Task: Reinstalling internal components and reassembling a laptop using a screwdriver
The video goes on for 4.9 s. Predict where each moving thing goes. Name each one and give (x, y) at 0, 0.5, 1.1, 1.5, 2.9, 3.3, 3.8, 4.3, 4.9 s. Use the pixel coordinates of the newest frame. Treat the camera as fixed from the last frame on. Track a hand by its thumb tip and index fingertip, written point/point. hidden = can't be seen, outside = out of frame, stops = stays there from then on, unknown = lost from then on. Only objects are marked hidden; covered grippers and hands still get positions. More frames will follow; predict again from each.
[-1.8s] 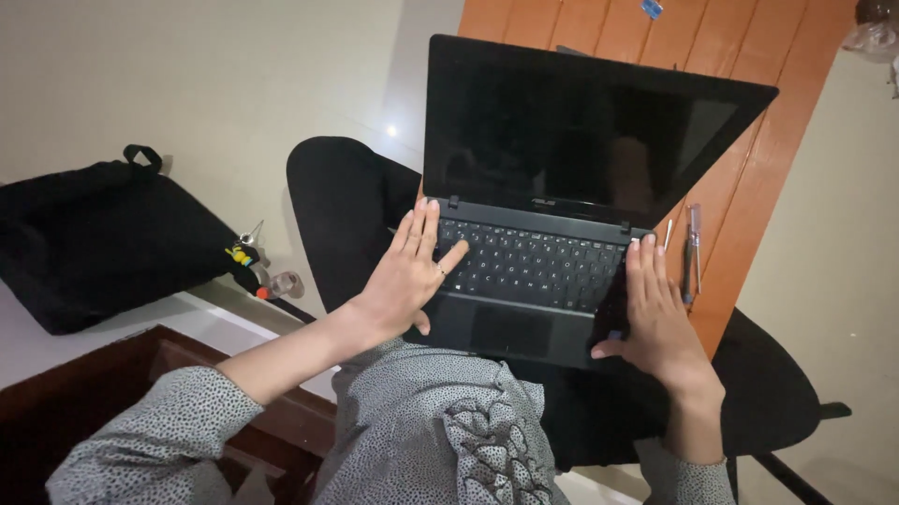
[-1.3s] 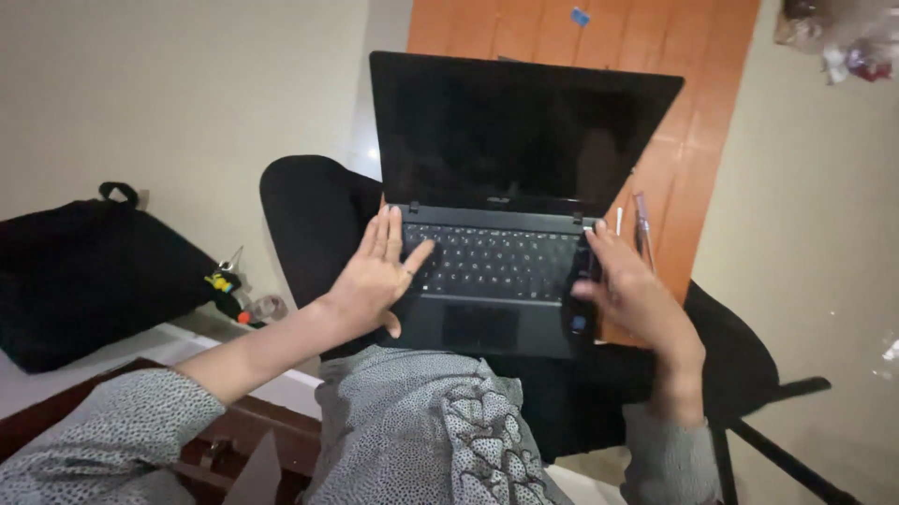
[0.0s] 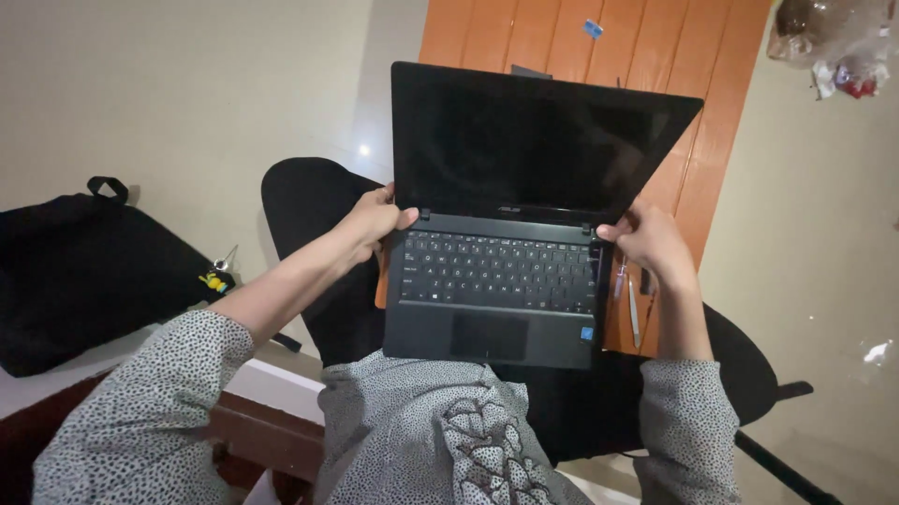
black ASUS laptop: (506, 224) (512, 209) (519, 203) (522, 205) (530, 220) (532, 225) (531, 217) (523, 197) (515, 197)
left hand: (421, 213)/(395, 187) (427, 192)/(406, 176) (422, 183)/(407, 154) (420, 180)/(409, 153) (502, 294)/(482, 241) (499, 301)/(482, 247) (416, 304)/(397, 308) (407, 287)/(401, 290) (396, 276)/(388, 292)
right hand: (597, 234)/(614, 225) (602, 219)/(617, 215) (611, 213)/(634, 201) (651, 311)/(651, 302) (614, 294)/(626, 269) (605, 298)/(622, 276) (521, 332)/(522, 308) (507, 334)/(523, 308) (642, 75)/(657, 39)

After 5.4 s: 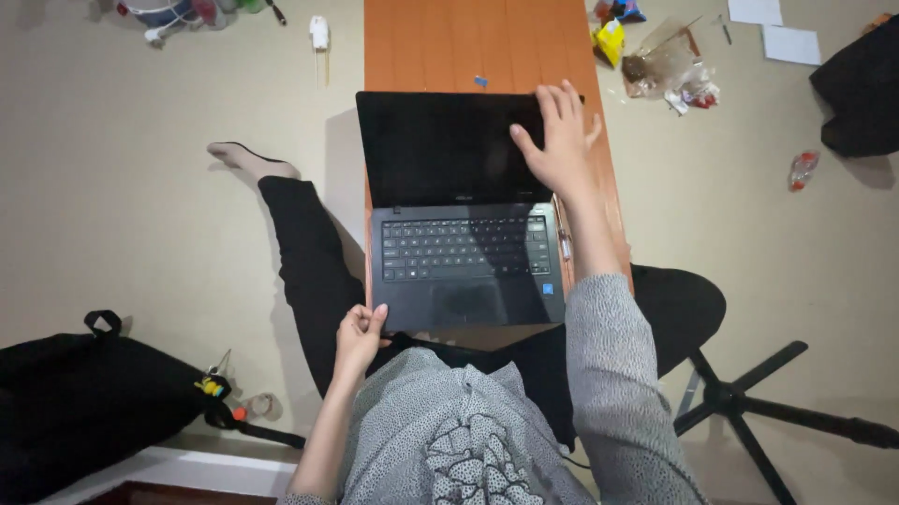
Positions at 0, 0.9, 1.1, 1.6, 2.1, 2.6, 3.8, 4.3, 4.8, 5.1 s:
black ASUS laptop: (464, 210) (461, 231) (455, 228) (456, 220) (455, 219) (452, 213) (465, 211) (469, 220) (472, 239) (479, 273)
left hand: (381, 308)/(376, 326) (484, 277)/(466, 246) (528, 273)/(505, 222) (528, 274)/(502, 221) (526, 276)/(499, 222) (556, 265)/(519, 211) (558, 293)/(528, 218) (473, 175)/(479, 132) (462, 146)/(460, 140) (459, 260)/(465, 256)
right hand: (516, 131)/(537, 93) (574, 195)/(545, 148) (564, 176)/(544, 139) (536, 123)/(532, 79) (537, 128)/(530, 80) (534, 133)/(529, 88) (565, 202)/(584, 182) (576, 308)/(560, 318) (566, 318)/(553, 326) (567, 316)/(556, 320)

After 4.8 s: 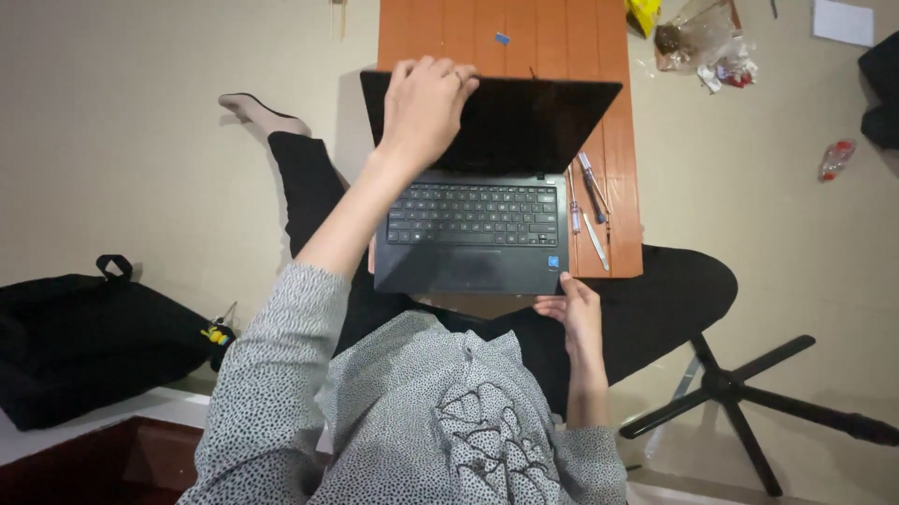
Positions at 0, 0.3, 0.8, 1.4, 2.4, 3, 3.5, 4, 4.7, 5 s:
black ASUS laptop: (478, 185) (483, 221) (472, 226) (472, 221) (473, 198) (442, 186) (450, 198) (454, 189) (448, 195) (448, 195)
left hand: (472, 79)/(470, 74) (461, 196)/(467, 193) (457, 303)/(457, 278) (445, 270)/(467, 255) (452, 214)/(448, 190) (409, 144)/(401, 160) (396, 173)/(397, 182) (410, 183)/(393, 185) (374, 167)/(376, 186) (372, 173)/(378, 185)
right hand: (568, 276)/(554, 285) (569, 275)/(557, 280) (576, 272)/(557, 277) (560, 271)/(549, 276) (587, 249)/(561, 237) (471, 272)/(462, 270) (474, 276)/(482, 261) (535, 244)/(539, 242) (633, 146)/(634, 166) (638, 158)/(634, 177)

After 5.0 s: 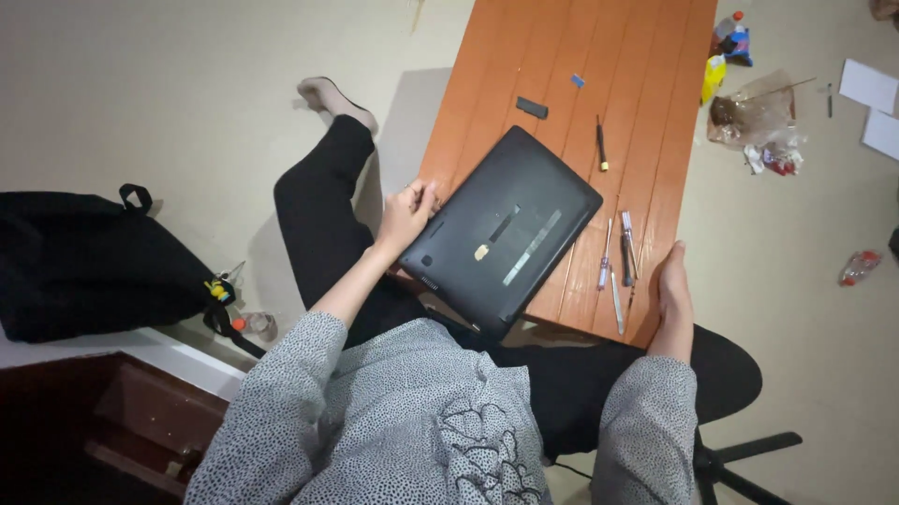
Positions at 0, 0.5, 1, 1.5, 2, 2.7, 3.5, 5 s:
black ASUS laptop: (499, 231) (499, 231) (511, 241) (514, 245) (516, 239) (520, 243) stops
left hand: (433, 188)/(434, 200) (440, 190)/(439, 206) (467, 198)/(462, 197) (473, 196)/(452, 213) (466, 194)/(445, 212) (497, 221)/(496, 188) stops
right hand: (685, 237)/(672, 251) (682, 256)/(667, 256) (678, 257)/(665, 264) (680, 266)/(670, 269) (687, 262)/(680, 260) (660, 252)/(660, 248) (669, 254)/(666, 251) (669, 256)/(665, 253)

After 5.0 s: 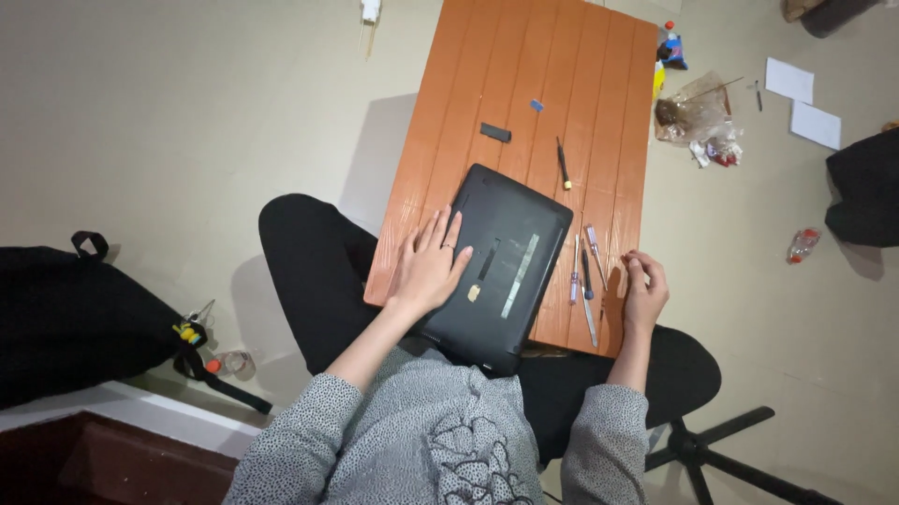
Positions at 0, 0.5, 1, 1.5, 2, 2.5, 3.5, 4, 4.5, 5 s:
left hand: (469, 250)/(457, 215) (509, 249)/(497, 207) (508, 244)/(499, 203) (510, 238)/(500, 200) (510, 236)/(501, 201) (477, 281)/(458, 232) (455, 279)/(453, 245) (446, 271)/(433, 241) stops
right hand: (632, 260)/(628, 257) (633, 257)/(631, 251) (640, 260)/(635, 257) (644, 265)/(636, 260) (643, 263)/(634, 259) (647, 264)/(637, 260) (569, 287)/(579, 276) (610, 293)/(607, 282) (601, 312)/(603, 303) (592, 321)/(601, 322)

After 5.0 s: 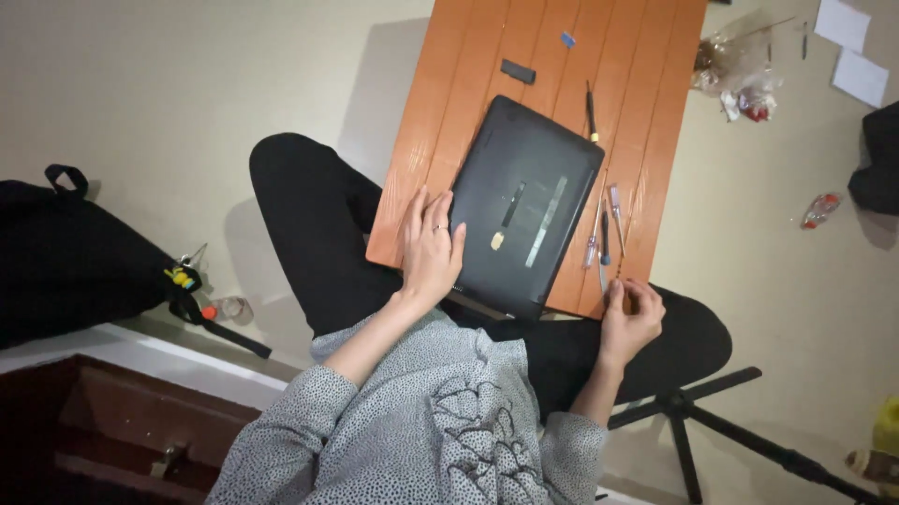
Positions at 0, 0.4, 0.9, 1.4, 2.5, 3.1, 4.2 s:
tiny screw: hidden hidden (636, 283) (547, 212) (510, 200) stops
left hand: (464, 227)/(451, 194) (458, 233)/(442, 200) (461, 232)/(445, 201) (462, 230)/(449, 200) (494, 204)/(499, 197) (495, 205)/(499, 198) (494, 213)/(498, 206)
right hand: (614, 283)/(624, 284) (614, 282)/(619, 288) (631, 282)/(636, 287) (549, 218)/(552, 206) (514, 208)/(513, 201) (510, 214)/(509, 205) (515, 220)/(511, 207)

